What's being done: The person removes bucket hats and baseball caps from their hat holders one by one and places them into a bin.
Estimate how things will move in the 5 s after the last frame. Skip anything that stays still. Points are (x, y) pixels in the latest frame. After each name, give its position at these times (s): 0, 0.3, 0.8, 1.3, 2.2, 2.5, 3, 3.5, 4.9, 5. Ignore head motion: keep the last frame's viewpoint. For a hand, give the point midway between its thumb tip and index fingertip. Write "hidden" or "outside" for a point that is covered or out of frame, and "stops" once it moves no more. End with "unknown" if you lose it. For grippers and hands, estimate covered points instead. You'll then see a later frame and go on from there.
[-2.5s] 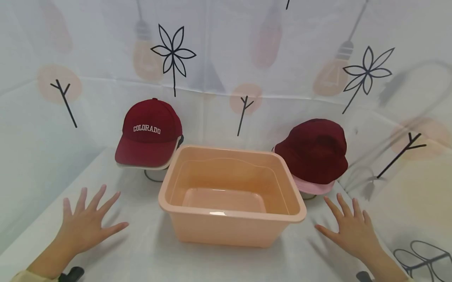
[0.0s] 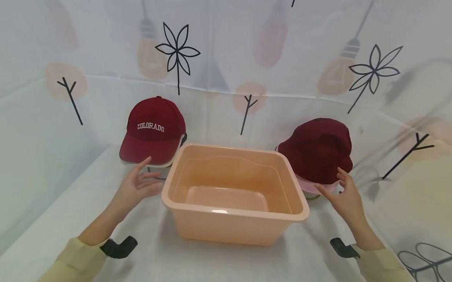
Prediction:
dark red bucket hat: (317, 150) (317, 150) (317, 150) (317, 150) (317, 150) (317, 150) (317, 150) (318, 151) (323, 143) (323, 142)
left hand: (161, 170) (166, 170) (174, 173) stops
right hand: (337, 177) (337, 171) (341, 163) (348, 155) (348, 143) (347, 142) (348, 145) (351, 141) (360, 126) (363, 125)

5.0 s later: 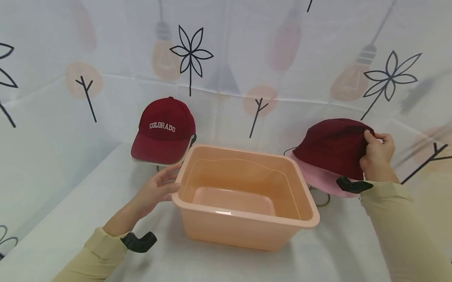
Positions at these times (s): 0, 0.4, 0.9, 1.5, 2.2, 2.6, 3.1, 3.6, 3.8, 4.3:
dark red bucket hat: (335, 148) (338, 144) (340, 133) (324, 124) (299, 128) (287, 138) (269, 153) (253, 167) (247, 176) (249, 183)
right hand: (377, 132) (381, 125) (387, 115) (373, 103) (349, 103) (335, 108) (308, 121) (285, 134) (279, 143) (264, 153)

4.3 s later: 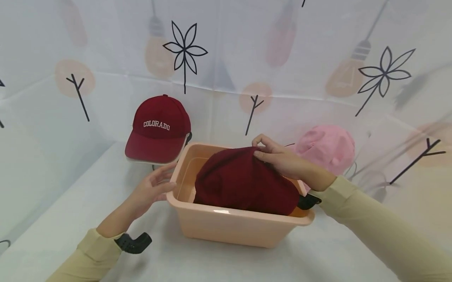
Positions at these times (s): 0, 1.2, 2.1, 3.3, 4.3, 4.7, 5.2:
dark red bucket hat: (244, 182) (244, 185) (229, 191) (234, 193) stops
right hand: (259, 151) (254, 169) (242, 201) (238, 185) (279, 179) (295, 185) (311, 184)

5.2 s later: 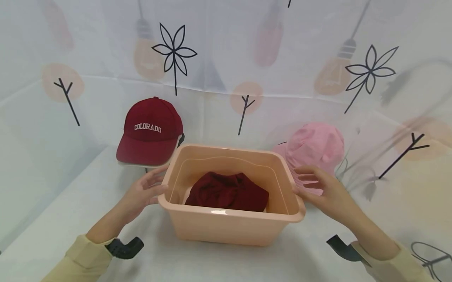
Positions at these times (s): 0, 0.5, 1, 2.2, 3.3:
right hand: (301, 181) (313, 178) (320, 172) (332, 146) (333, 147)

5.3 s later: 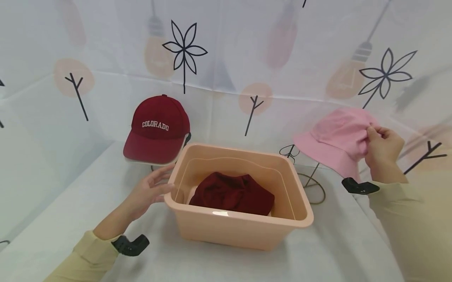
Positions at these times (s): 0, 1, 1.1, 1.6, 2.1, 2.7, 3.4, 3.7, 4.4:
pink bucket hat: hidden hidden (332, 121) (311, 123) (284, 136) (257, 156) (241, 167) (236, 173) (236, 177)

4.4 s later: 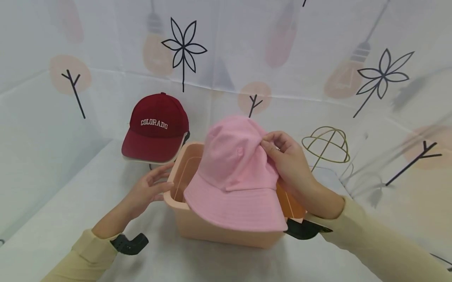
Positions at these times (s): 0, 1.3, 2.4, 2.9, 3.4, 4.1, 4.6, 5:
pink bucket hat: (237, 175) (230, 182) hidden hidden (223, 187) stops
right hand: (267, 142) (241, 179) unknown

